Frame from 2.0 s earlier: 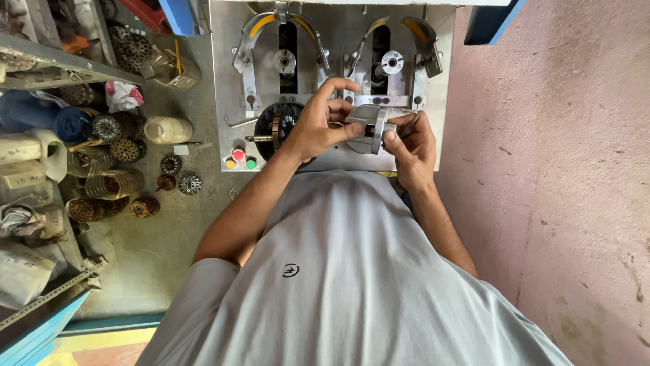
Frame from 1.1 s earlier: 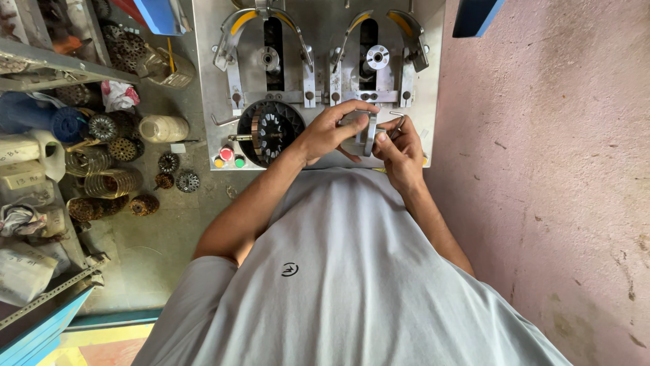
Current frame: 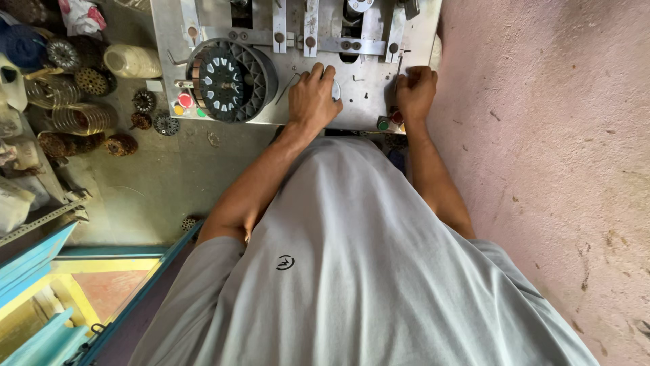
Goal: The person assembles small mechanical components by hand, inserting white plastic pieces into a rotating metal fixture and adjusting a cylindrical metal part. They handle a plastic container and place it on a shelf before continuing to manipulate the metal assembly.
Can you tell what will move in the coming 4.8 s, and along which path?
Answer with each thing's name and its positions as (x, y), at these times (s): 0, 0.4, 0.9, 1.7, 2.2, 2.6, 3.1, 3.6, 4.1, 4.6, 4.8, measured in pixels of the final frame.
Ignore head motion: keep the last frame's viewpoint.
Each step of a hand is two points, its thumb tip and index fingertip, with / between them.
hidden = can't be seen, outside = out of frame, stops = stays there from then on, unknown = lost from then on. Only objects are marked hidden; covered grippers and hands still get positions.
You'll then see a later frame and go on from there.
left hand: (336, 101)/(330, 70) (336, 99)/(330, 71) (311, 115)/(308, 78) (295, 104)/(295, 94) (297, 99)/(297, 95) (307, 102)/(307, 96) (312, 87)/(313, 87) (314, 85)/(312, 85) (313, 85)/(309, 87) (315, 86)/(310, 67) (316, 90)/(318, 72)
right hand: (402, 75)/(411, 70) (351, 89)/(352, 83) (341, 88)/(342, 77) (373, 90)/(370, 85) (351, 104)/(352, 98) (347, 106)/(351, 103) (347, 93)/(348, 89) (345, 92)/(348, 88) (336, 97)/(341, 92) (339, 92)/(347, 87) (339, 86)/(345, 82)

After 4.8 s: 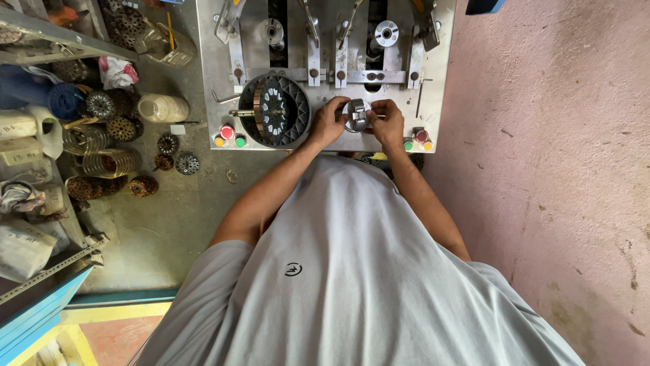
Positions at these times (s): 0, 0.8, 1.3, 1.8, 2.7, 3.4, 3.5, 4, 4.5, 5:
long dark hex key: (419, 97) (419, 97) (419, 97) (424, 84) (377, 106) (373, 107) (378, 114) (374, 114) (376, 112) (379, 108)
left hand: (347, 116)/(348, 100) (360, 141)/(361, 100) (363, 133)/(363, 98) stops
right hand: (368, 111)/(373, 107) (368, 114)/(367, 107) (368, 113)/(369, 107) (423, 90)/(432, 87) (379, 111)/(378, 107) (367, 114)/(375, 110) (366, 116)/(375, 108) (368, 117)/(375, 113) (370, 117)/(370, 111) (374, 112)/(371, 110)

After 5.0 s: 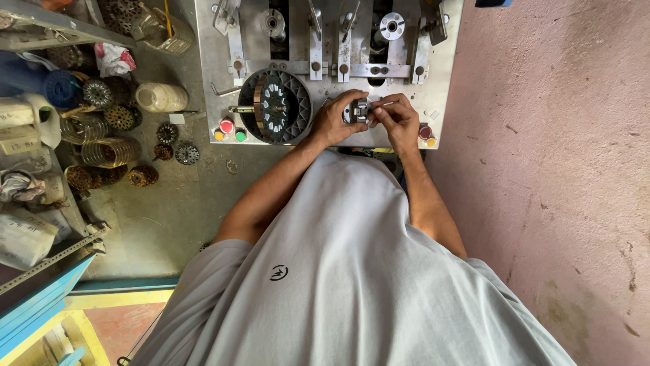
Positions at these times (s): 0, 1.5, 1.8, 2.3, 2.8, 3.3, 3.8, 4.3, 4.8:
long dark hex key: (382, 106) (385, 111) (379, 109) (369, 107) (373, 101) (369, 104) (373, 105) (368, 114) (369, 106)
left hand: (366, 130)/(364, 94) (363, 125)/(346, 103) (361, 123)/(364, 91) stops

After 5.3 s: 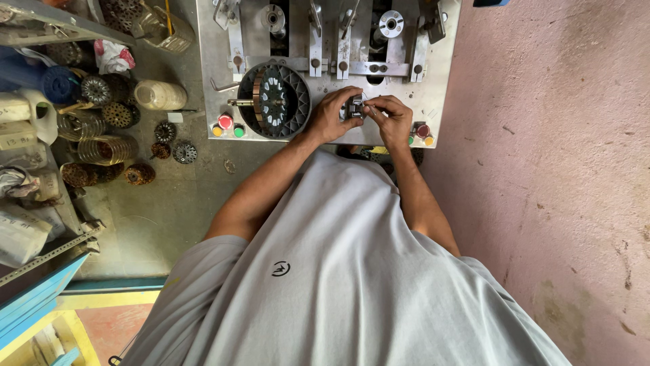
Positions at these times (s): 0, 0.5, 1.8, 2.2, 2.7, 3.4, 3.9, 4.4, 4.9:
long dark hex key: (368, 106) (378, 100) (372, 110) (375, 109) (393, 103) (371, 107) (367, 104) (369, 103) (372, 103)
left hand: (361, 125)/(359, 90) (360, 123)/(358, 90) (359, 125)/(361, 93) (362, 125)/(361, 92) (372, 110)/(357, 91) (359, 122)/(360, 91) stops
right hand: (365, 109)/(367, 101) (373, 103)/(374, 97) (370, 112)/(369, 106) (370, 111)/(370, 104) (392, 105)/(390, 99) (369, 109)/(365, 106) (370, 109)/(365, 106) (375, 104)/(372, 102) (373, 109)/(371, 103)

